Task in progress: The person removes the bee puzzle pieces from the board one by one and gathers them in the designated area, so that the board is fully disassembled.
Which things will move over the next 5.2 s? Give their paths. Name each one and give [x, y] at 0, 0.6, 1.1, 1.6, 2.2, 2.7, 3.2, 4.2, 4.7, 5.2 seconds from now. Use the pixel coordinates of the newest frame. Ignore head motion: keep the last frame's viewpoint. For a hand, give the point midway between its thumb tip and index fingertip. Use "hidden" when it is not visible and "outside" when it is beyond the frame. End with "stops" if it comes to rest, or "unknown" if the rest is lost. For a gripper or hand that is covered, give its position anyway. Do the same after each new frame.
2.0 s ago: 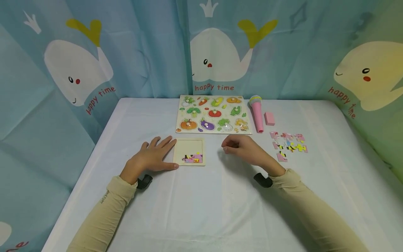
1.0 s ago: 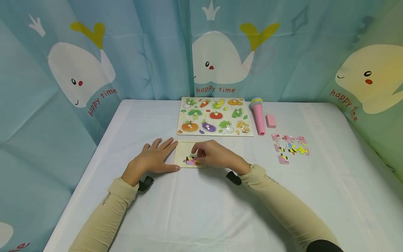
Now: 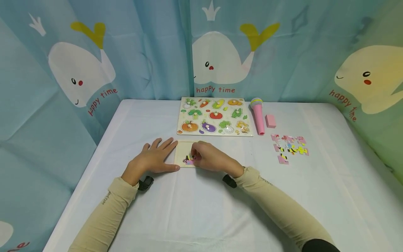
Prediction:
pink jigsaw piece with black and yellow bee stripes: [189, 160] [194, 160] [209, 159] [229, 157] [252, 157] [272, 156] [291, 155] [295, 158] hidden hidden
right hand: [202, 160] [206, 157] [222, 156] [241, 155] [263, 154] [284, 152] [303, 151] [305, 150] [291, 147] [273, 146]

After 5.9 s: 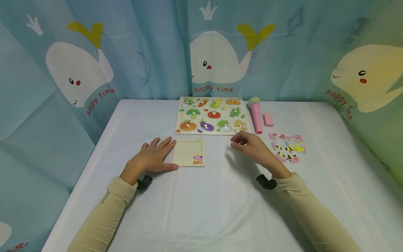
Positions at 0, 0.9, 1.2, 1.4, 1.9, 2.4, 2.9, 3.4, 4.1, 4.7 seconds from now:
pink jigsaw piece with orange patch: [198, 160] [198, 160] [198, 160] [196, 160] [196, 160] [203, 158] [218, 157] [232, 156] [256, 154] [280, 155]
right hand: [239, 144] [210, 152] [205, 157] [204, 159] [206, 155] [213, 152] [229, 151] [243, 151] [266, 149] [287, 149]

